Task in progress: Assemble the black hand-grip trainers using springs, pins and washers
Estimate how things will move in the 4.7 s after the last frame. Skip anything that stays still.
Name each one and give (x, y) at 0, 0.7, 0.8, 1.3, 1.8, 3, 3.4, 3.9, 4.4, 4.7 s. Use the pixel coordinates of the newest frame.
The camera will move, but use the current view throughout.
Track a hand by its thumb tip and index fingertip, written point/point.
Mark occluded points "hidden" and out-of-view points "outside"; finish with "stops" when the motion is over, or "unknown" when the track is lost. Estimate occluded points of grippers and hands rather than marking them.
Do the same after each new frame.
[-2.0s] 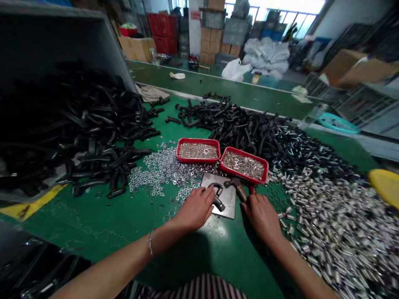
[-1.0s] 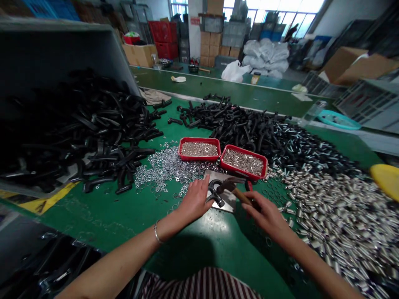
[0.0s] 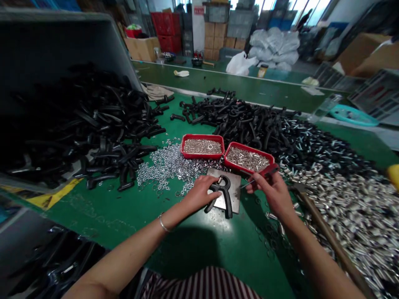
red-handled screwdriver: (261, 175) (236, 173) (235, 174) (238, 168) (236, 179) hidden hidden (258, 205) stops
left hand: (220, 195)/(220, 181) (218, 195)/(218, 183) (218, 196)/(218, 182) (218, 197)/(218, 183) (217, 197)/(218, 184) (192, 145)/(193, 146) (195, 144)/(195, 145) (221, 185)/(218, 187) (217, 193)/(222, 187) (215, 194)/(222, 187)
right hand: (255, 176)/(256, 175) (233, 174)/(234, 176) (231, 176)/(233, 177) (235, 167)/(235, 169) (229, 181)/(231, 181) (209, 149)/(209, 151) (209, 148)/(208, 148) (219, 148)/(221, 148) (224, 187)/(222, 189) (224, 187)/(221, 189)

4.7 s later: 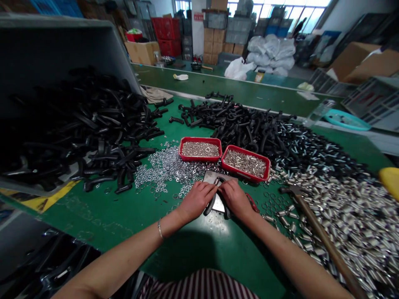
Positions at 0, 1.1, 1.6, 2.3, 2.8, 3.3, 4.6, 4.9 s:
wooden-handled hammer: (315, 223) hidden (243, 205) (256, 211) (255, 211) (257, 207) (285, 214) (298, 214)
black hand-grip trainer: (218, 197) (217, 195) (217, 195) (219, 195) (218, 196) (218, 197) (179, 203) (133, 201)
left hand: (212, 196)/(219, 189) (192, 146)/(193, 147) (205, 168)/(207, 168) (219, 175)/(220, 176) (221, 175)/(221, 177) (223, 181)/(222, 179) (169, 207)/(167, 204) (138, 201)/(142, 195)

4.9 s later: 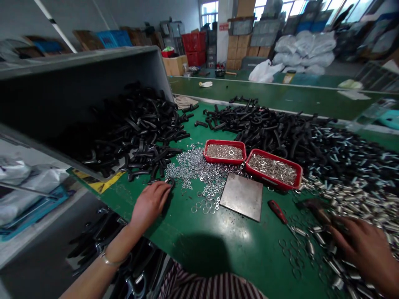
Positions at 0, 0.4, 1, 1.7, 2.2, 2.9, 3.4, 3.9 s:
left hand: (172, 192)/(175, 188) (201, 183)/(203, 183) (221, 178)/(216, 177) (274, 187)/(270, 186) (264, 181)/(262, 181) (272, 186)/(269, 185) (263, 195)/(265, 196) (184, 147)/(185, 150)
right hand: (331, 230)/(329, 223) (347, 222)/(340, 220) (329, 191)/(329, 189) (295, 189)/(300, 189) (283, 183)/(280, 184) (281, 186)/(279, 187) (271, 190)/(266, 187) (269, 194)/(268, 190)

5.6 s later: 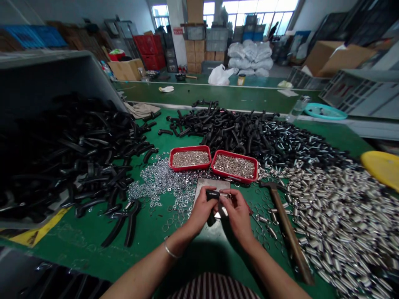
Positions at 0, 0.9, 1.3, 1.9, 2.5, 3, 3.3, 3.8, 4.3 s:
steel spring with black fitting: (225, 196) (163, 189) (200, 181) (205, 185) (204, 181) (210, 178) stops
black grip handle with pivot joint: (213, 198) (163, 199) (204, 195) (209, 199) (211, 200) (217, 199) (211, 199) (210, 187) (212, 187)
adjusting screw with black knob: hidden hidden hidden hidden hidden (235, 189) (222, 191) (218, 187) (214, 188)
right hand: (224, 196)/(226, 192) (189, 188)/(190, 191) (208, 186)/(205, 188) (212, 201)/(212, 198) (292, 166)/(290, 163) (243, 193)/(239, 187) (227, 196)/(225, 191) (220, 192)/(219, 189) (213, 183)/(212, 201)

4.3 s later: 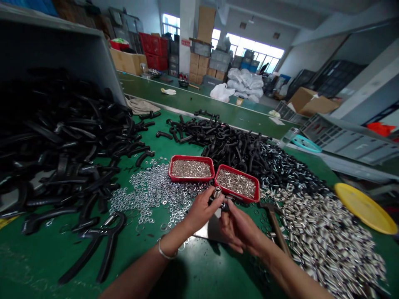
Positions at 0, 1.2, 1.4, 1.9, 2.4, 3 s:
wooden-handled hammer: (279, 233) (279, 233) (279, 233) (281, 233) (272, 235) (279, 244)
steel spring with black fitting: (217, 193) (219, 198) (221, 201) (221, 210) stops
black grip handle with pivot joint: (221, 207) (219, 215) (220, 216) (212, 216) (212, 216) (209, 213)
adjusting screw with black knob: (225, 208) (223, 218) hidden hidden hidden hidden
left hand: (222, 196)/(219, 199) (223, 201)/(222, 204) (224, 205)/(223, 208) (231, 189)/(231, 190) (226, 179)/(226, 180) (217, 191)/(217, 192)
right hand: (226, 203)/(221, 223) (226, 213)/(224, 225) (225, 218)/(227, 228) (269, 232)/(262, 231) (279, 231)/(276, 222) (277, 231)/(271, 231)

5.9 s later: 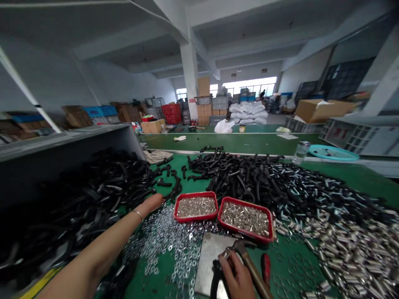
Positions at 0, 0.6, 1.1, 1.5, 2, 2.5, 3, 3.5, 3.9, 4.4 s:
steel spring with black fitting: hidden hidden hidden hidden hidden (227, 277) (223, 260) stops
black grip handle with pivot joint: (216, 277) (216, 288) outside outside (234, 295) (213, 292) (214, 286) (214, 286) (212, 289) (211, 294)
curved black grip handle: hidden (180, 254) (202, 297) (214, 291) (221, 253) (210, 255) (203, 268) (203, 268) (212, 256) (213, 254)
left hand: (168, 200)/(165, 201) (184, 290)/(176, 240) (211, 264)/(214, 267) (226, 261)/(228, 272) (225, 254)/(223, 251) (224, 275)/(213, 256) (232, 214)/(233, 216) (227, 219)/(227, 221) (213, 258)/(212, 263) (220, 279)/(217, 272)
right hand: (221, 259)/(221, 262) (226, 260)/(228, 268) (226, 264)/(230, 275) (232, 267)/(235, 276) (234, 258)/(236, 268) (233, 260)/(233, 259) (242, 217)/(242, 217) (248, 217)/(247, 219) (238, 273)/(242, 272) (228, 250)/(230, 254)

